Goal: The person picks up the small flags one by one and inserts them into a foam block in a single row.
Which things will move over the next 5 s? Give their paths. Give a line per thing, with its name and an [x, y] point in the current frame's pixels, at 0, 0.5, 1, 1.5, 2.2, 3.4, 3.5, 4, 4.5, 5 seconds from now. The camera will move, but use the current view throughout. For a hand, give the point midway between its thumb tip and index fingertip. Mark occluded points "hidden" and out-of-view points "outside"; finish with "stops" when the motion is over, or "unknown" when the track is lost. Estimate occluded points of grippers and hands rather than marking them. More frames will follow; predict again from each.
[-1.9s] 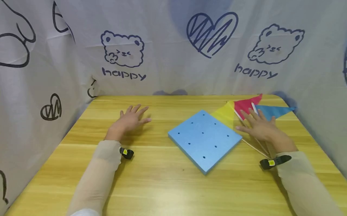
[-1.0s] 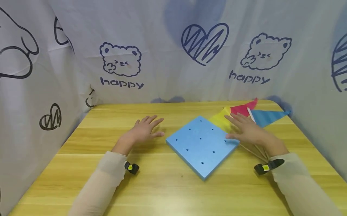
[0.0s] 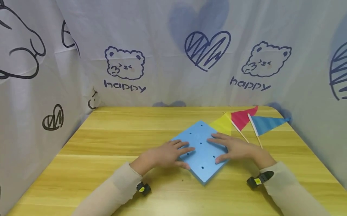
blue foam block with holes: [202, 151] [195, 149] [189, 148] [187, 150] [187, 154] stops
yellow flag on a stick: [223, 126] [223, 126] [223, 126] [223, 126] [223, 126] [223, 126] [223, 126] [222, 127] [219, 122] [209, 112]
left hand: [190, 154] [183, 153] [176, 148] [170, 148] [167, 148] [166, 155] [166, 155] unknown
right hand: [208, 148] [205, 152] [198, 153] [193, 158] [203, 150] [233, 145] [233, 146] [233, 148] [233, 144] [226, 134]

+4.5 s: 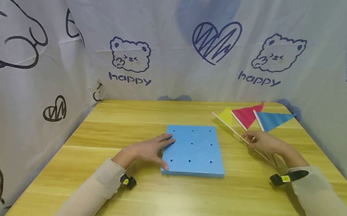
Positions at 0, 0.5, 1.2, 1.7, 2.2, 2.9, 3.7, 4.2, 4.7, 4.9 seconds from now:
yellow flag on a stick: [227, 119] [217, 108] [206, 92] [195, 84] [176, 82] [166, 78] [167, 78] [165, 84] stops
right hand: [239, 141] [233, 131] [209, 117] [193, 111] [185, 110] [173, 104] [170, 103] [169, 108] stops

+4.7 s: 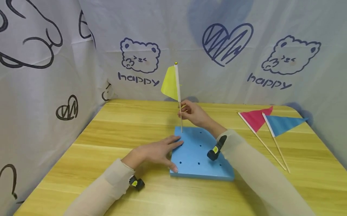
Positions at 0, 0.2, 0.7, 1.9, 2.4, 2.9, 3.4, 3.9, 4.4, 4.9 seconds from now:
right hand: [177, 111] [178, 111] [183, 111] [215, 119] [231, 125] [244, 129] [250, 133] [252, 137] [257, 137] [260, 139]

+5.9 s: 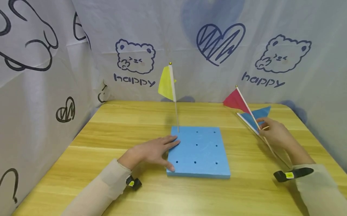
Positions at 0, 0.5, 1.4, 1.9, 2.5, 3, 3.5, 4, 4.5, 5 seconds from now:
pink flag on a stick: [238, 103] [238, 94] [221, 84] [211, 77] [197, 77] [191, 78] [189, 85] stops
right hand: [251, 125] [246, 120] [226, 109] [212, 105] [199, 102] [193, 103] [192, 110] stops

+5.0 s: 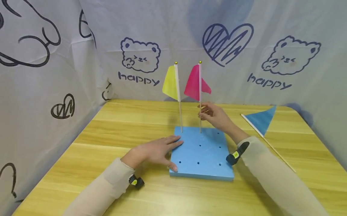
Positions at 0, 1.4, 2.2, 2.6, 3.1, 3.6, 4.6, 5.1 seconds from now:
right hand: [196, 111] [197, 111] [203, 113] [212, 115] [227, 119] [240, 124] [259, 133] [262, 139]

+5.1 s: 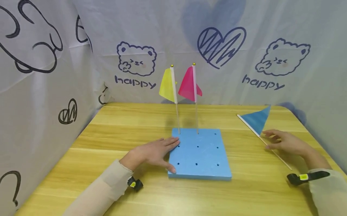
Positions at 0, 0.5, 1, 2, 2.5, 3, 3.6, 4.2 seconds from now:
blue flag on a stick: [256, 121] [257, 121] [257, 121] [252, 116] [245, 114] [238, 106] [242, 98] [238, 95]
right hand: [257, 138] [258, 140] [260, 140] [263, 136] [262, 129] [257, 125] [249, 120] [239, 118]

